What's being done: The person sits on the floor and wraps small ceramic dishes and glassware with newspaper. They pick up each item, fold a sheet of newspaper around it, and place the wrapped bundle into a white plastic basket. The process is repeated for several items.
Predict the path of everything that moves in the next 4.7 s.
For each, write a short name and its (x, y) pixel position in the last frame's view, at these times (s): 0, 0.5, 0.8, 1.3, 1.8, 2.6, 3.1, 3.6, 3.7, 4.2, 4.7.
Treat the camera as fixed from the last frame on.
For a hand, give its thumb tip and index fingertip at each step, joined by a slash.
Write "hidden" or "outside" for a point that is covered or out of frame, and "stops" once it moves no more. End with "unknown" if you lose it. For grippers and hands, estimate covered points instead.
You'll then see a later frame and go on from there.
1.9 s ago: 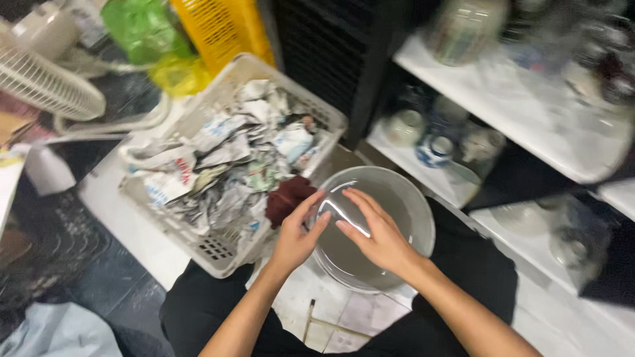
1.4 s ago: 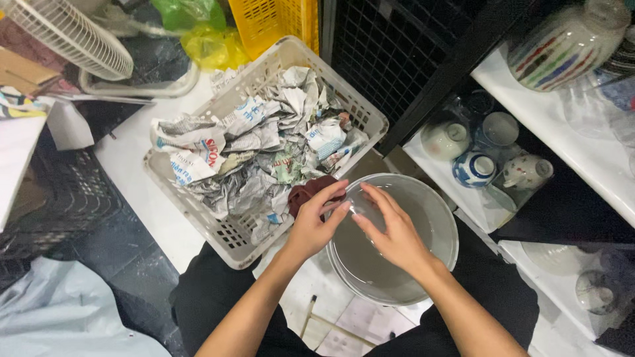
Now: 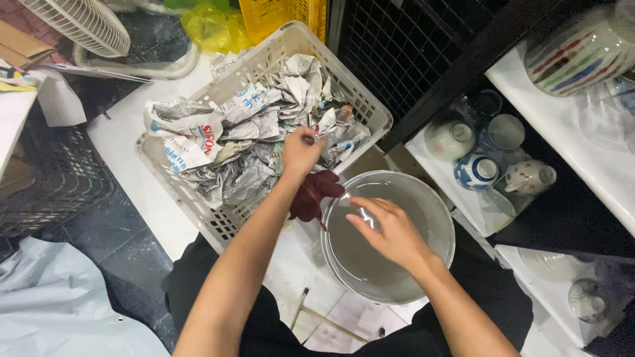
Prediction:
newspaper sheet with blue panel: (325, 133) (333, 189) (347, 209) (351, 207) (339, 183) (385, 198) (369, 195) (360, 201) (356, 199) (344, 183) (349, 168)
left hand: (322, 143)/(314, 139) (319, 187)/(311, 177) (347, 206)/(335, 190) (337, 208)/(335, 172) (320, 184)/(311, 155) (344, 220)/(345, 174) (348, 201)/(320, 148) (322, 178)/(312, 149) (317, 175)/(308, 148) (295, 170)/(292, 150) (289, 167)/(268, 136)
right hand: (351, 220)/(351, 200) (360, 217)/(367, 177) (363, 211)/(362, 199) (374, 200)/(370, 189) (385, 196)/(388, 186) (428, 180)/(424, 173) (396, 214)/(386, 178) (375, 226)/(370, 204) (372, 226)/(366, 206) (401, 220)/(382, 173) (390, 200)/(392, 179)

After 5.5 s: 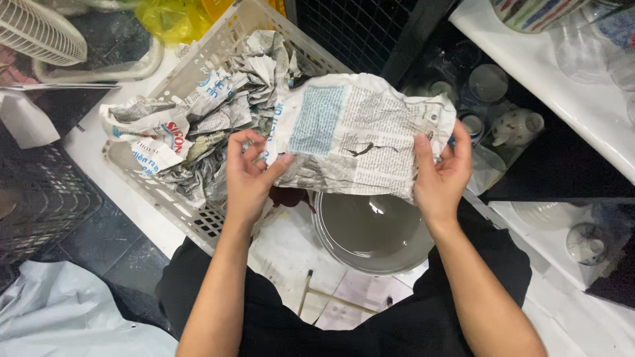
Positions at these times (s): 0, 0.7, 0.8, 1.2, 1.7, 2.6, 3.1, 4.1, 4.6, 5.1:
newspaper sheet with blue panel: (357, 137) (344, 159) (342, 158) (355, 212) (394, 202) (357, 196) (338, 178) (339, 164) (339, 158) (328, 151)
blue and white ceramic cup: (470, 129) (470, 129) (470, 129) (470, 129) (470, 129) (470, 129) (457, 128) (455, 181) (361, 201) (333, 200)
left hand: (289, 160)/(260, 135) (269, 156)/(265, 146) (263, 154)/(258, 143) (313, 196)/(303, 139) (353, 242)/(346, 230) (348, 213)/(354, 198) (330, 194)/(338, 176) (323, 184)/(339, 184) (317, 170)/(347, 182) (331, 206)/(332, 175)
right hand: (421, 138)/(437, 120) (412, 148)/(410, 140) (412, 150)/(410, 141) (401, 188)/(397, 176) (420, 189)/(414, 169) (434, 152)/(443, 139) (436, 150)/(476, 111) (507, 172)/(419, 168) (349, 233)/(366, 169) (354, 214)/(377, 155)

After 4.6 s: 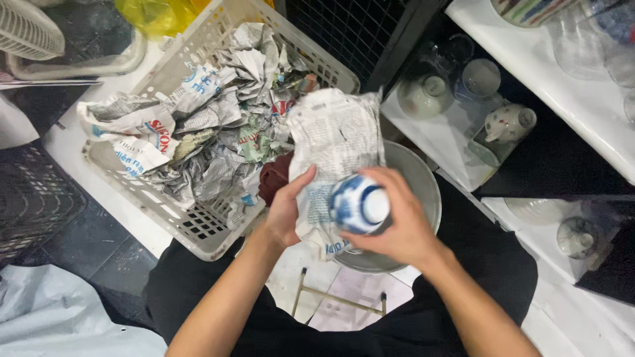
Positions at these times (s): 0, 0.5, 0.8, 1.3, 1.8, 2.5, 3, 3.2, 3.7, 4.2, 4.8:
newspaper sheet with blue panel: (335, 159) (324, 152) (323, 151) (322, 155) (321, 155) (317, 159) (323, 155) (326, 157) (331, 165) (328, 158) (330, 165)
blue and white ceramic cup: (359, 205) (329, 202) (327, 192) (334, 195) (333, 193) (340, 202) (359, 206) (362, 205) (361, 201) (359, 203) (337, 203)
left hand: (312, 171)/(343, 183) (327, 208)/(328, 176) (323, 197)/(321, 169) (331, 204)/(334, 176) (334, 199)/(336, 172) (341, 212)/(341, 177) (318, 189)/(337, 187) (329, 194)/(342, 193) (321, 189)/(342, 188) (313, 180)/(339, 181) (331, 198)/(342, 192)
right hand: (346, 238)/(363, 171) (351, 218)/(375, 157) (372, 194)/(361, 183) (352, 208)/(348, 180) (363, 195)/(351, 189) (331, 243)/(333, 183) (344, 244)/(358, 180) (350, 243)/(363, 177) (348, 241)/(363, 177) (354, 244)/(367, 174) (339, 258)/(351, 175)

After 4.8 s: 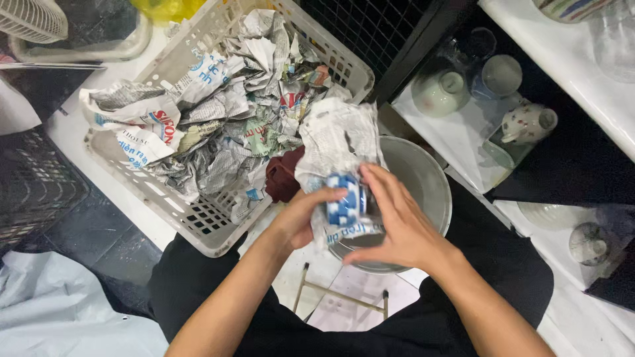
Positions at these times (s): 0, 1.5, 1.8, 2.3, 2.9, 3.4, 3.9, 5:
newspaper sheet with blue panel: (339, 159) (333, 169) (337, 173) (326, 171) (336, 195) (356, 204) (355, 206) (358, 218)
blue and white ceramic cup: (347, 200) (359, 220) (353, 230) (343, 219) (351, 220) (363, 237) (352, 213) hidden
left hand: (340, 194)/(351, 187) (345, 222)/(348, 187) (349, 221)/(355, 194) (342, 207)/(354, 198) (345, 228)/(360, 202) (343, 241)/(356, 237) (352, 207)/(364, 199) (348, 222)/(368, 194)
right hand: (348, 257)/(363, 171) (333, 251)/(354, 197) (330, 260)/(347, 198) (348, 244)/(337, 245) (337, 265)/(337, 222) (370, 200)/(377, 196) (384, 216)/(384, 196) (347, 233)/(348, 216)

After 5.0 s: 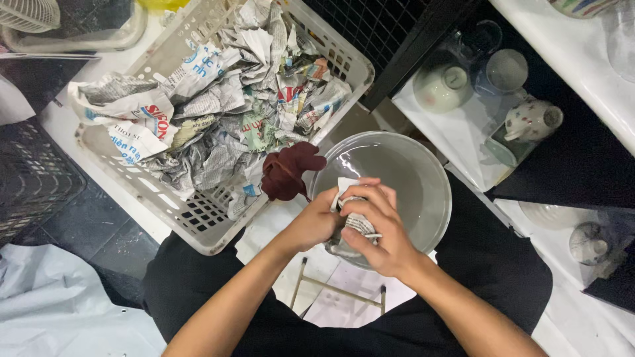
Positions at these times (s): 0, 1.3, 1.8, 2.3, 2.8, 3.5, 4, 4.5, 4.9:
newspaper sheet with blue panel: (354, 216) (354, 184) (346, 200) (349, 211) (343, 197) (346, 199) (337, 202) (277, 172) (217, 176)
left hand: (344, 220)/(366, 191) (351, 196)/(341, 158) (348, 203)/(352, 164) (336, 204)/(348, 181) (336, 190)/(345, 166) (343, 181)/(347, 167) (320, 168)/(333, 172) (281, 168)/(270, 139) (211, 137)/(214, 135)
right hand: (343, 233)/(343, 215) (368, 182)/(368, 159) (359, 184)/(348, 170) (356, 200)/(344, 178) (343, 209)/(340, 164) (354, 189)/(352, 169) (353, 186)/(341, 167) (303, 153)/(285, 127) (233, 156)/(217, 141)

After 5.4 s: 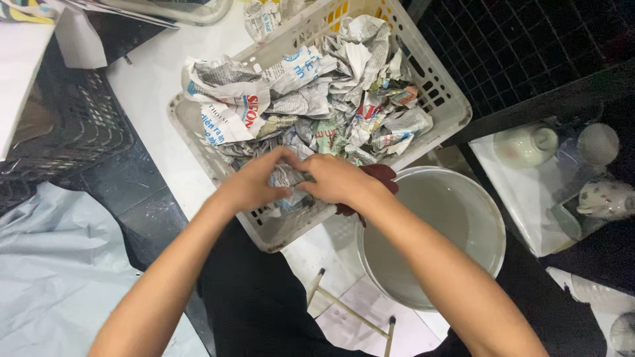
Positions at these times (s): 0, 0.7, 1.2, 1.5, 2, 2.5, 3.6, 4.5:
newspaper sheet with blue panel: (288, 185) (304, 195) (297, 191) (290, 191) (282, 191) (292, 203) stops
maroon cloth: (378, 180) (360, 194) (415, 150) stops
left hand: (290, 197)/(294, 162) (296, 210)/(302, 187) (292, 200)/(288, 166) (283, 200)/(282, 172) (281, 205)/(282, 180) (287, 216)/(300, 206) (289, 207)/(298, 189) (297, 214)/(302, 186)
right hand: (302, 188)/(295, 166) (353, 182)/(357, 177) (342, 164)/(340, 155) (315, 197)/(315, 193) (324, 194)/(328, 183) (317, 141)/(319, 141) (348, 123)/(347, 110) (348, 164)/(348, 147)

